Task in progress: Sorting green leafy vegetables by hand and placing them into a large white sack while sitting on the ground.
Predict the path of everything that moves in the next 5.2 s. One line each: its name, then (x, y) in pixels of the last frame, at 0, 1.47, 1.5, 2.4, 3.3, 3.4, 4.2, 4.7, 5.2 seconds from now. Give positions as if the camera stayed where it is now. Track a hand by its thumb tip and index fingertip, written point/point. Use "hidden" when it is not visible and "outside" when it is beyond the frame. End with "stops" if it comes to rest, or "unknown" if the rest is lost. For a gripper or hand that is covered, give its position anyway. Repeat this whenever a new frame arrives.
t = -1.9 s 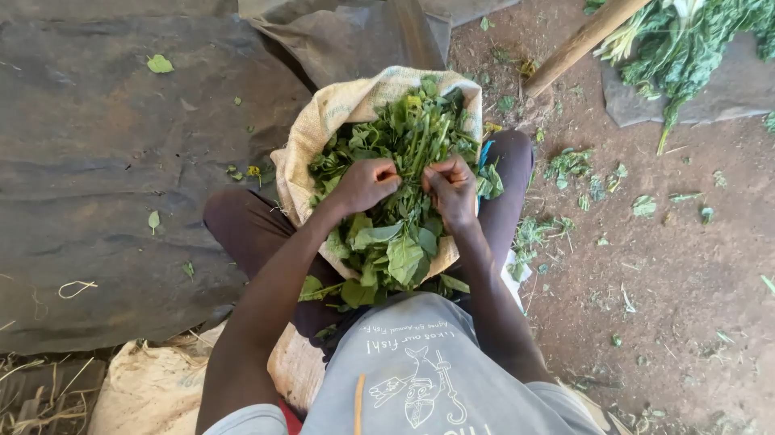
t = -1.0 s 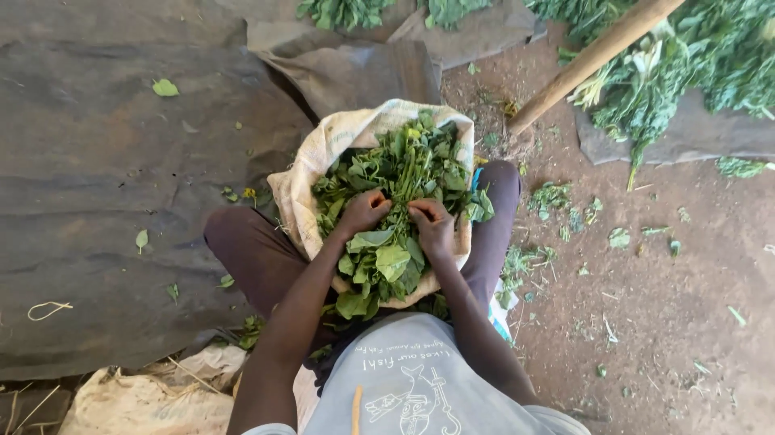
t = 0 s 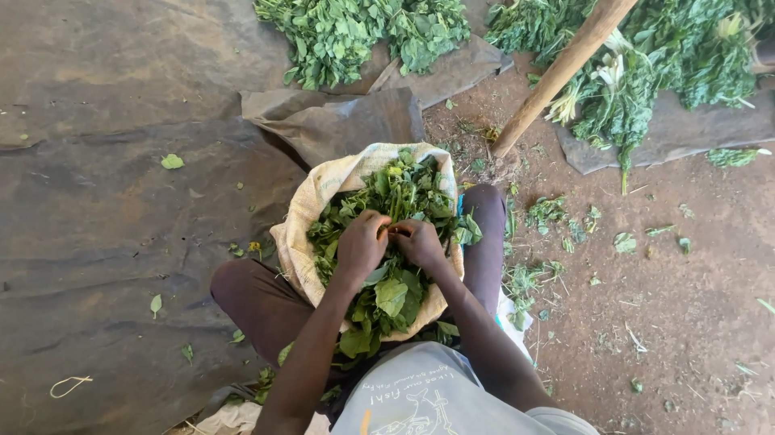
bundle of leafy greens: (387, 260) (385, 259) (384, 262) (393, 225) hidden hidden hidden hidden hidden
piece of yellow corn cob: hidden hidden hidden hidden (238, 282) (242, 274) (106, 302) (368, 379) (405, 386)
left hand: (383, 229)/(388, 219) (386, 230)/(393, 226) (386, 231)/(392, 227) (306, 222)/(313, 222) (243, 293)/(223, 289) (254, 281)/(226, 271) (96, 331)/(107, 278) (342, 383)/(411, 360) (401, 395)/(442, 369)
right hand: (393, 236)/(389, 230) (390, 232)/(392, 229) (390, 233)/(392, 229) (409, 201)/(414, 190) (387, 229)/(387, 212) (387, 228)/(385, 211) (363, 229)/(365, 209) (408, 238)/(409, 214) (416, 239)/(420, 216)

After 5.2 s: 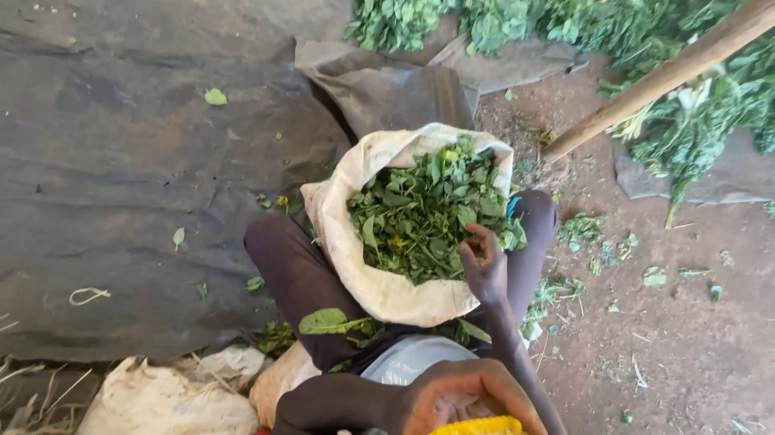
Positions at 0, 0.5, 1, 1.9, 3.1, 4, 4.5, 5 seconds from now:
piece of yellow corn cob: (478, 428) (468, 423) outside (455, 433) (414, 292) (400, 293) (434, 429) outside
left hand: outside/(513, 415) outside/(508, 396) outside outside/(516, 426) (386, 315)/(429, 243) (358, 288)/(437, 275) outside/(483, 408) outside
right hand: (462, 249)/(470, 227) (466, 247)/(473, 227) (472, 241)/(476, 224) (461, 245)/(469, 225) (439, 269)/(450, 235) (447, 246)/(450, 227) (449, 249)/(452, 232) (454, 253)/(456, 240)

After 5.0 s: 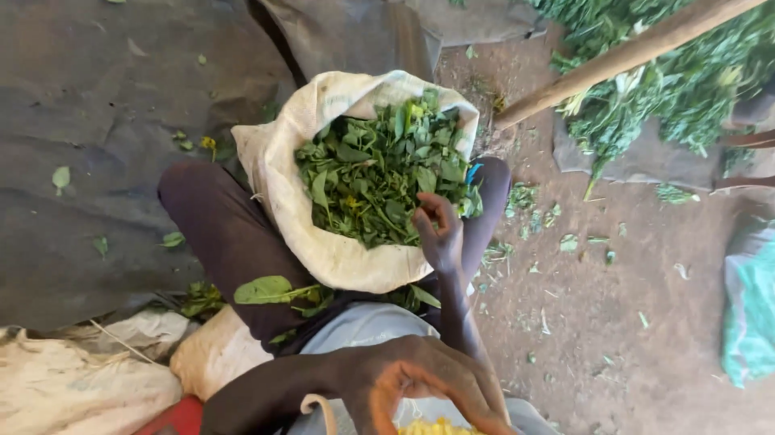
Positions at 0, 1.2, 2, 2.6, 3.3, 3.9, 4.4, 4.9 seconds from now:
piece of yellow corn cob: (436, 429) (465, 407) (453, 373) (347, 353) (160, 236) (211, 194) (205, 224) (209, 218)
left hand: outside (427, 416)/(520, 377) (421, 404)/(427, 380) (325, 402)/(338, 369) (145, 239)/(168, 234) (226, 197)/(192, 194) (213, 249)/(206, 254) (223, 216)/(197, 225)
right hand: (419, 211)/(420, 196) (414, 205)/(418, 191) (405, 209)/(406, 189) (398, 215)/(398, 196) (415, 209)/(413, 195) (409, 192)/(408, 184) (396, 197)/(393, 185) (397, 213)/(397, 200)

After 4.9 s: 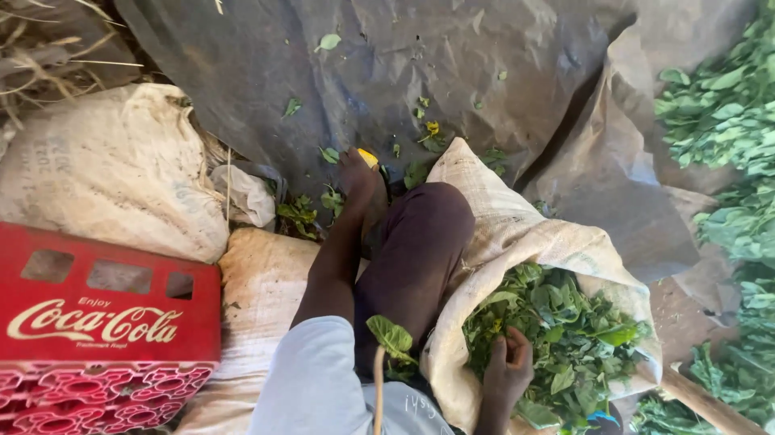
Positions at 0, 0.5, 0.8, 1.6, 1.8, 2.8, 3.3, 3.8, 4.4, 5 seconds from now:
piece of yellow corn cob: (367, 157) (375, 146) (365, 182) (384, 249) (362, 204) (400, 127) (418, 133) stops
left hand: (375, 167)/(355, 152) (371, 162)/(373, 134) (351, 207)/(371, 154) (386, 266)/(401, 221) (356, 217)/(366, 179) (387, 142)/(398, 117) (389, 159)/(388, 125) (374, 157)/(369, 148) (561, 303)/(560, 294) (576, 329)/(553, 292)
right hand: (499, 342)/(507, 332) (505, 338)/(509, 332) (508, 327)/(513, 322) (507, 327)/(510, 320) (498, 329)/(504, 322) (502, 326)/(506, 321) (507, 328)/(510, 325) (577, 361)/(585, 354) (478, 339)/(494, 327) (523, 372)/(530, 358)

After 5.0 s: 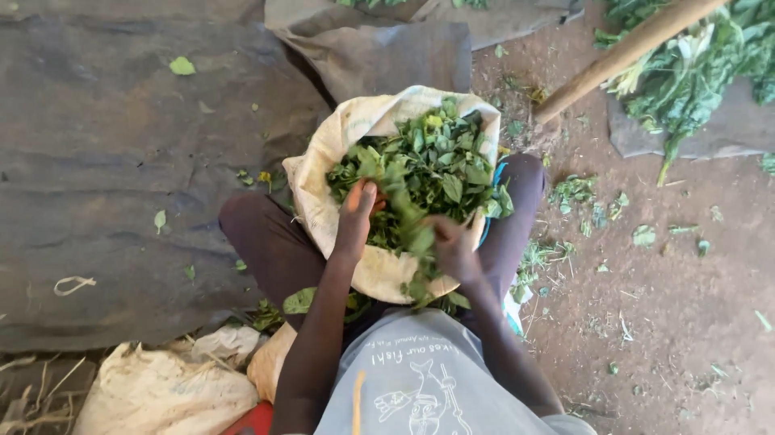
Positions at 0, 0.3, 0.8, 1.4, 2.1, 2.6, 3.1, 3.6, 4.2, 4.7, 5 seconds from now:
bunch of long leafy stems: (402, 211) (345, 226) (320, 229) (300, 229) (301, 216) (299, 226) (266, 241) (254, 236) (222, 210) (154, 86) (175, 96)
handful of small loose leaves: hidden hidden hidden hidden hidden (421, 192) (394, 60) (266, 87) stops
left hand: (373, 183)/(367, 178) (318, 201)/(321, 208) (292, 210)/(296, 226) (265, 219)/(273, 220) (274, 203)/(282, 204) (254, 207)/(260, 222) (228, 238)/(232, 223) (220, 239)/(222, 214) (156, 210)/(180, 214) (157, 85)/(155, 86) (191, 94)/(178, 99)
right hand: (429, 235)/(421, 222) (425, 204)/(421, 197) (373, 248)/(382, 211) (400, 217)/(408, 179) (367, 241)/(357, 213) (435, 247)/(443, 238) (385, 64)/(409, 68) (381, 111)/(381, 108) (370, 162)/(387, 137) (341, 146)/(334, 140) (279, 84)/(282, 86)

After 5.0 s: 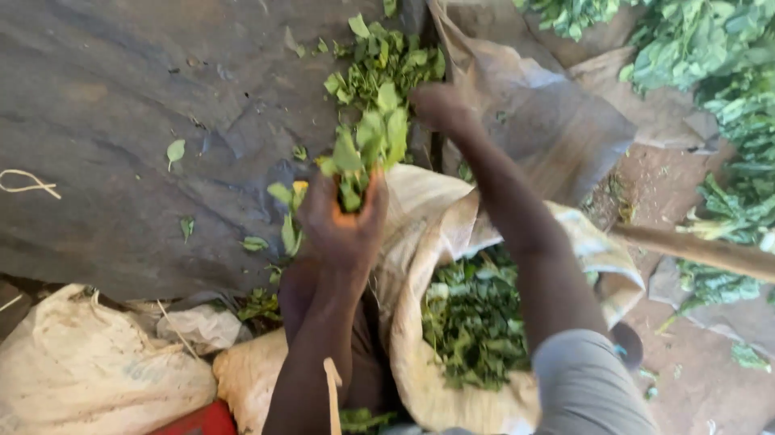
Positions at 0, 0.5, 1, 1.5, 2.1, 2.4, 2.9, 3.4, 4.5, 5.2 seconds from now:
large white woven sack: (496, 302) (496, 302) (496, 302) (496, 302) (496, 302) (496, 302) (496, 302) (496, 302) (481, 304) (510, 338)
bunch of long leafy stems: (357, 163) (357, 164) (358, 159) (409, 211) (548, 323) (485, 360) (407, 302) (407, 297) (366, 379) (371, 382)
small leafy sprig: hidden (423, 90) (474, 117) (567, 280) (570, 365) hidden hidden hidden hidden hidden
handful of broad green leaves: hidden hidden hidden hidden hidden hidden hidden hidden (518, 306) (587, 260)
left hand: (378, 172)/(359, 169) (367, 174)/(354, 170) (367, 173)/(352, 163) (400, 228)/(381, 190) (584, 351)/(556, 304) (506, 348)/(510, 348) (446, 297)/(437, 297) (451, 292)/(438, 296) (413, 419)/(398, 398) (417, 414)/(402, 372)
right hand: (420, 105)/(420, 107) (423, 104)/(416, 75) (501, 83)/(502, 76) (603, 280)/(607, 274) (607, 397)/(609, 377) (645, 386)/(639, 375) (448, 327)/(487, 290) (446, 382)/(448, 349) (428, 367)/(425, 343) (606, 309)/(606, 281)

